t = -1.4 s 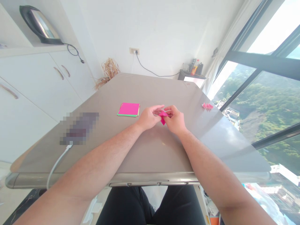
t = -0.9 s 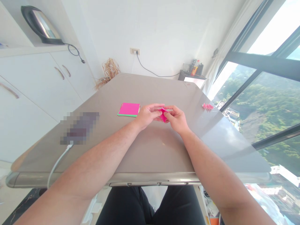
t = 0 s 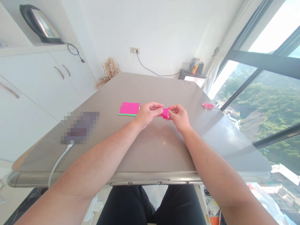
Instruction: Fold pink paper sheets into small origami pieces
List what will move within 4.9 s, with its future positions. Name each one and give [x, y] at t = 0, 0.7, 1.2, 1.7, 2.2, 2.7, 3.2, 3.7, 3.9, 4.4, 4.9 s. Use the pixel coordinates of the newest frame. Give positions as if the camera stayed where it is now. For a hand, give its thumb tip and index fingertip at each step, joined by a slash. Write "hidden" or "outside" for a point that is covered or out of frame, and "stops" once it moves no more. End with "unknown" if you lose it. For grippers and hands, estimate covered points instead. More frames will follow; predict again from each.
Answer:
folded pink origami paper: [165, 113] [165, 110] [164, 110] [164, 110] [164, 111] [163, 115] [163, 115] [164, 108] [163, 108] [164, 107] [165, 112]
left hand: [164, 110]/[163, 107] [165, 111]/[162, 103] [168, 113]/[164, 111] [169, 112]/[164, 112] [167, 112]/[164, 112] [165, 109]/[163, 113] [164, 110]/[161, 112] [163, 111]/[161, 112] [163, 110]/[161, 111] [165, 110]/[163, 105] [161, 108]/[163, 105]
right hand: [166, 110]/[169, 109] [168, 109]/[167, 110] [165, 111]/[165, 112] [166, 112]/[164, 112] [167, 112]/[164, 112] [166, 113]/[162, 113] [165, 112]/[162, 114] [166, 111]/[164, 113] [165, 111]/[165, 113] [167, 109]/[166, 110] [168, 113]/[168, 112]

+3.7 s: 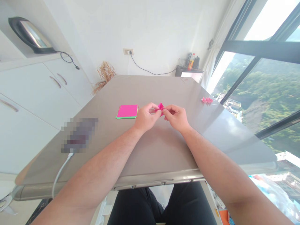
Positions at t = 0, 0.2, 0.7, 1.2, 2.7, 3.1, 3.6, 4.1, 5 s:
folded pink origami paper: [161, 108] [161, 108] [161, 106] [163, 112] [161, 115] [161, 115] [162, 116] stops
left hand: [161, 111]/[159, 111] [161, 110]/[159, 111] [162, 109]/[160, 105] [158, 108]/[160, 104] [161, 111]/[160, 112] stops

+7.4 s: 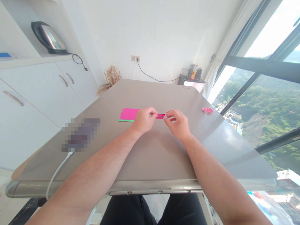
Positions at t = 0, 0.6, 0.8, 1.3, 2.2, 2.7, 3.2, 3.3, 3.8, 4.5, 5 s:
folded pink origami paper: [160, 116] [161, 117] [161, 117] [163, 120] [162, 121] [162, 128] [161, 112] [160, 111] [162, 112] stops
left hand: [156, 115]/[157, 116] [156, 116]/[158, 118] [158, 116]/[158, 118] [161, 118]/[159, 118] [159, 120]/[157, 121] [160, 127]/[158, 131] [161, 114]/[158, 117] [161, 114]/[158, 117] [164, 116]/[161, 119] stops
right hand: [166, 119]/[165, 117] [165, 119]/[164, 119] [163, 119]/[165, 115] [163, 117]/[165, 119] [165, 119]/[165, 123] [164, 126]/[164, 130] [162, 117]/[164, 119] [162, 117]/[165, 120] [163, 117]/[166, 121] [165, 116]/[164, 117] [163, 116]/[167, 119]

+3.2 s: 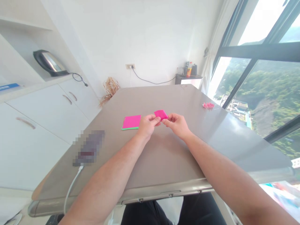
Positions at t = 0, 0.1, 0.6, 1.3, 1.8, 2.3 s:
right hand: [162, 120]/[165, 122] [163, 120]/[166, 122] [164, 120]/[168, 123] [166, 119]/[164, 120] [163, 118]/[167, 121] [166, 115]/[166, 119]

